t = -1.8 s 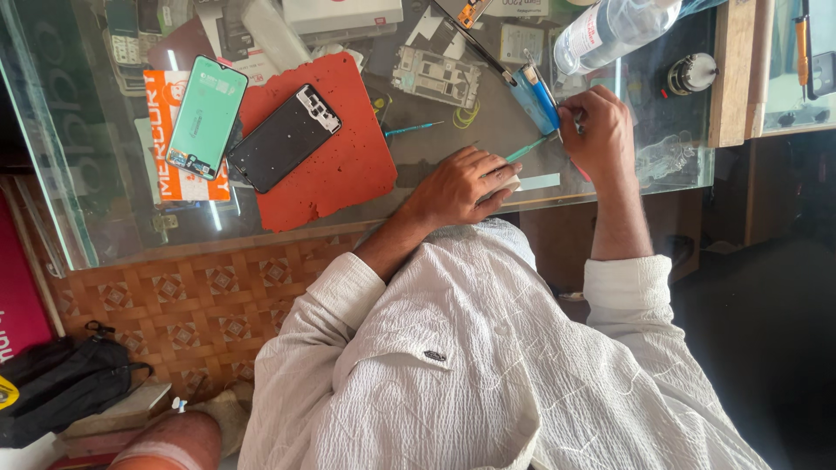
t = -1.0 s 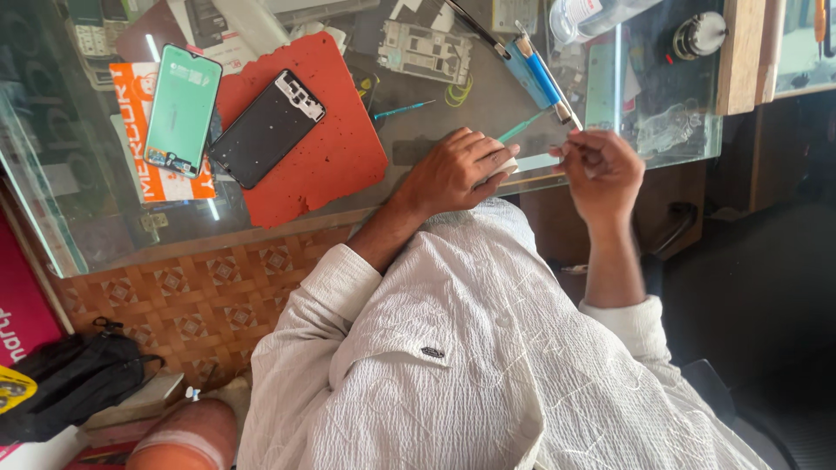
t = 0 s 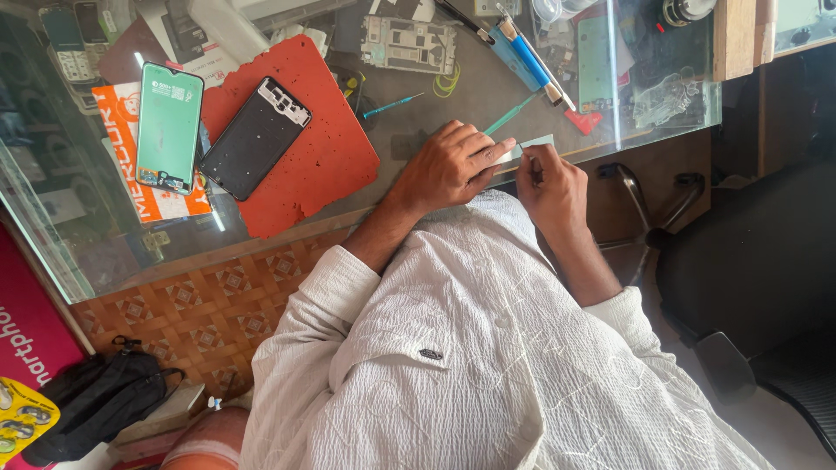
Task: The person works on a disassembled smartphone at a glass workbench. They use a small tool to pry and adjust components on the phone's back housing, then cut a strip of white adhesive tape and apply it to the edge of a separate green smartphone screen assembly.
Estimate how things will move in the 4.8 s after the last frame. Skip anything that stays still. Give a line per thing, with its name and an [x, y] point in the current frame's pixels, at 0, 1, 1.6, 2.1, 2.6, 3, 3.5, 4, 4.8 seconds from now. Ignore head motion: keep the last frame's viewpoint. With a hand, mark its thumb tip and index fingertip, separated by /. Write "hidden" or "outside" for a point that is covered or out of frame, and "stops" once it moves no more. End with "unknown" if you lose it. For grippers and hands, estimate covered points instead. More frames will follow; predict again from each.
white tape roll: [502, 155] [502, 157] [502, 157] [501, 157] [489, 156] [445, 162] [442, 160] [438, 153] [515, 207]
small thin metal blade: [522, 149] [517, 150] hidden hidden [617, 137] [601, 128] hidden hidden hidden
left hand: [496, 168]/[513, 140] [494, 168]/[512, 141] [495, 170]/[514, 140] [494, 170]/[513, 140] [500, 167]/[504, 142] [472, 160]/[454, 150] [473, 156]/[447, 151] [466, 154]/[458, 141] [505, 201]/[510, 156]
right hand: [524, 159]/[529, 153] [517, 163]/[524, 163] [561, 153]/[566, 150] [555, 161]/[562, 162] [605, 129]/[609, 127] [591, 124]/[588, 114] [564, 151]/[564, 145] [576, 173]/[579, 168] [519, 226]/[525, 209]

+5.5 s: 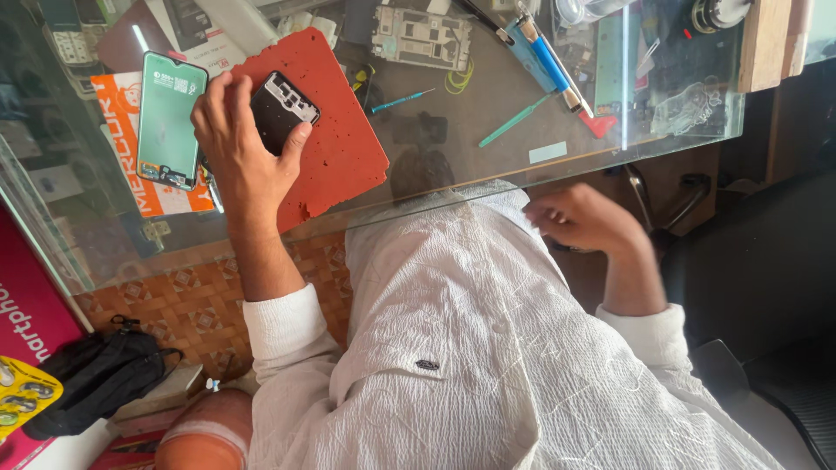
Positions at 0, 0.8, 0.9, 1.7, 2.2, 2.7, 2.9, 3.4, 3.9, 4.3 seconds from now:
green smartphone screen assembly: [171, 120] [171, 120] [171, 120] [171, 120] [171, 138] [162, 146] [158, 154] [257, 180] [400, 193] [419, 196]
black phone housing: [270, 124] [287, 148] [291, 148] [259, 170] stops
strip of white adhesive tape: [547, 151] [547, 151] [547, 151] [547, 151] [547, 151] [540, 172] [537, 176] [501, 198] [447, 201] [395, 203]
left hand: [314, 123]/[243, 80] [342, 138]/[282, 85] [348, 138]/[287, 85] [236, 123]/[155, 90] [217, 153]/[143, 131] [201, 155]/[125, 131] [173, 164]/[121, 139] [263, 182]/[268, 169] [386, 166]/[430, 180] [422, 168]/[449, 190]
right hand: [534, 221]/[530, 213] [565, 178]/[577, 153] [564, 178]/[577, 155] [565, 179]/[576, 163] [563, 179]/[571, 152] [572, 166]/[576, 159] [569, 173]/[577, 165] [540, 193]/[546, 182] [448, 190]/[455, 189] [442, 177]/[453, 177]

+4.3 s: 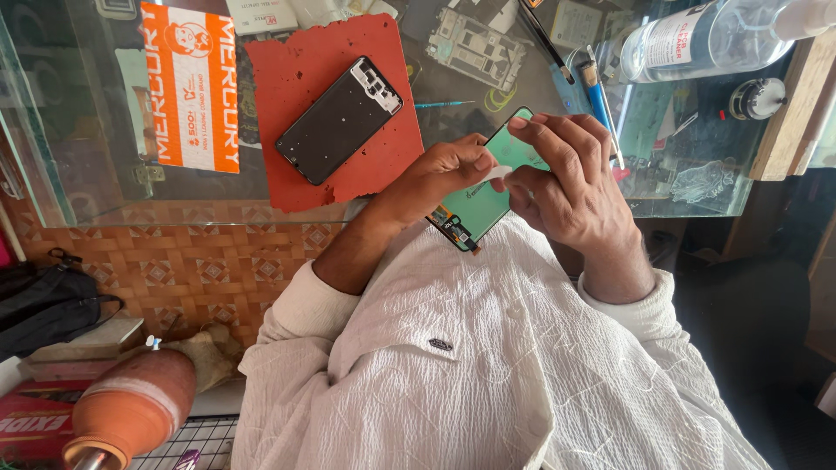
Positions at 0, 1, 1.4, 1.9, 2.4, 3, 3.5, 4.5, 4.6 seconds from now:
green smartphone screen assembly: [487, 180] [500, 149] [535, 159] [596, 190] [598, 160] [587, 135] [571, 112] [592, 184] [590, 197]
strip of white adhesive tape: [498, 172] [491, 154] [517, 164] [569, 194] [572, 171] [599, 177] [573, 185] [653, 166] [646, 168]
left hand: [486, 157]/[497, 186] [487, 161]/[484, 166] [522, 171]/[517, 173] [574, 196]/[565, 194] [577, 175]/[566, 167] [563, 154]/[562, 118] [538, 129]/[486, 41] [582, 180]/[592, 93] [590, 182]/[600, 111]
right hand: [502, 171]/[519, 171] [570, 171]/[573, 167] [565, 207]/[594, 183] [559, 209]/[592, 203] [582, 181]/[603, 181] [618, 174]/[625, 179] [592, 187]/[591, 192] [668, 166]/[677, 166] [664, 167]/[678, 163]

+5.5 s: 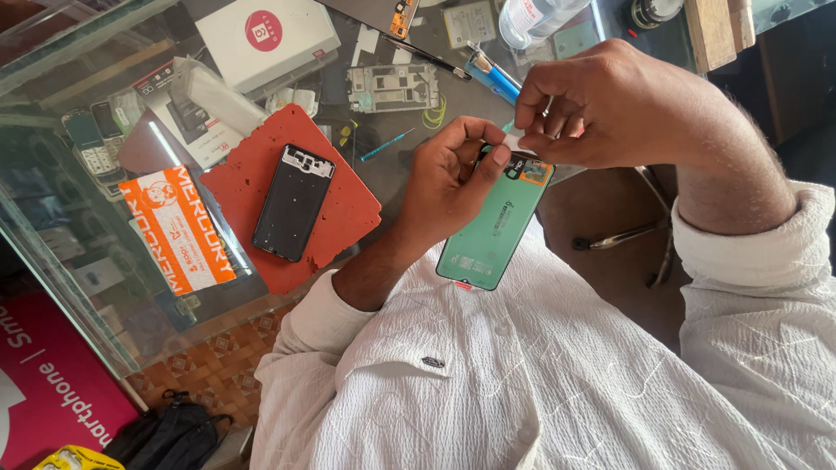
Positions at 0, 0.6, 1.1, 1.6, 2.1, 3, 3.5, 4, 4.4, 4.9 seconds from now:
green smartphone screen assembly: [494, 215] [491, 204] [491, 205] [490, 206] [492, 205] [488, 208] [461, 215] [440, 214] [425, 215] [412, 222]
strip of white adhesive tape: [515, 141] [514, 136] [518, 136] [515, 138] [517, 133] [512, 139] [469, 144] [435, 142] [410, 142] [395, 154]
left hand: [505, 155]/[502, 140] [490, 139]/[493, 132] [493, 140]/[494, 132] [489, 137]/[495, 129] [493, 134]/[495, 129] [484, 141]/[488, 134] [438, 154]/[440, 148] [409, 155]/[410, 146] [384, 158]/[388, 148] [372, 173]/[377, 154]
right hand: [530, 144]/[533, 120] [541, 151]/[537, 133] [542, 141]/[546, 133] [539, 147]/[543, 137] [538, 143]/[545, 135] [542, 156]/[535, 136] [497, 154]/[497, 140] [461, 144]/[465, 134] [437, 139]/[443, 132] [422, 144]/[425, 136]

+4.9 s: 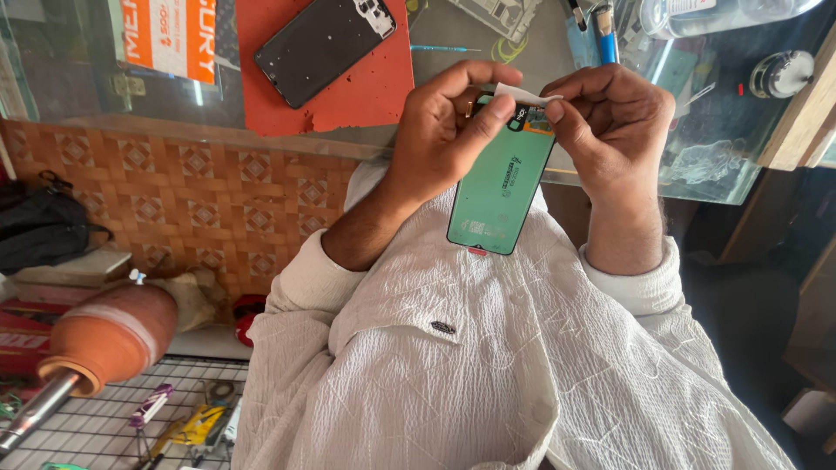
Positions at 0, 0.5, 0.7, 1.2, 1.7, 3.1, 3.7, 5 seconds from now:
strip of white adhesive tape: [525, 95] [508, 99] [501, 99] [499, 95] [495, 95] [500, 94] [503, 97] [512, 102]
left hand: [500, 101]/[512, 84] [482, 105]/[494, 96] [475, 108]/[487, 99] [471, 106]/[482, 94] [470, 103]/[485, 90] [475, 104]/[485, 95] [473, 107]/[486, 94] [490, 113]/[492, 98]
right hand: [553, 103]/[560, 96] [537, 103]/[543, 94] [531, 109]/[533, 95] [541, 101]/[534, 86] [525, 101]/[527, 86] [533, 99]/[534, 84] [537, 98]/[538, 85] [546, 99]/[552, 90]

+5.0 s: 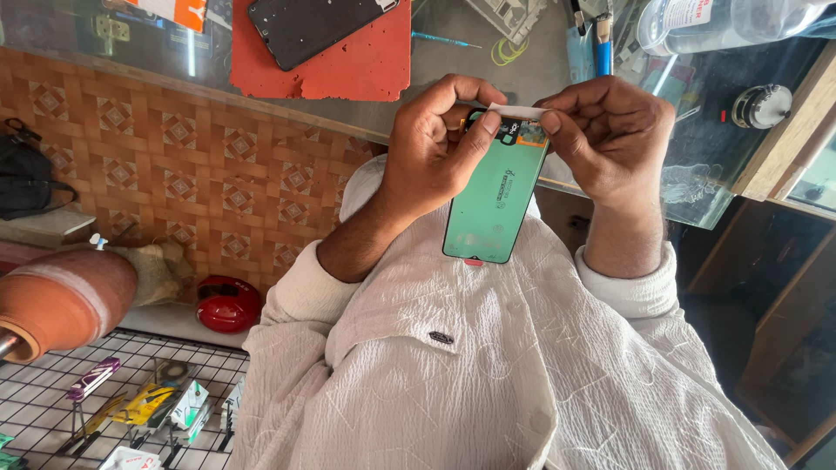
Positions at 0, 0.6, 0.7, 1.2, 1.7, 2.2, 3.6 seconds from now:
green smartphone screen assembly: [495, 185] [497, 185] [497, 185] [495, 184] [492, 187] [494, 191] [518, 193]
strip of white adhesive tape: [517, 111] [520, 110] [519, 106] [512, 111] [507, 127] [519, 130] hidden
left hand: [496, 120]/[500, 105] [496, 115]/[499, 104] [495, 115]/[499, 104] [492, 117]/[497, 106] [497, 139]/[499, 122] [490, 142]/[495, 136] [531, 198]/[540, 166]
right hand: [550, 113]/[557, 105] [550, 113]/[557, 104] [552, 118]/[555, 104] [534, 122]/[540, 108] [535, 132]/[535, 127] [537, 148]/[536, 136] [545, 174]/[560, 186]

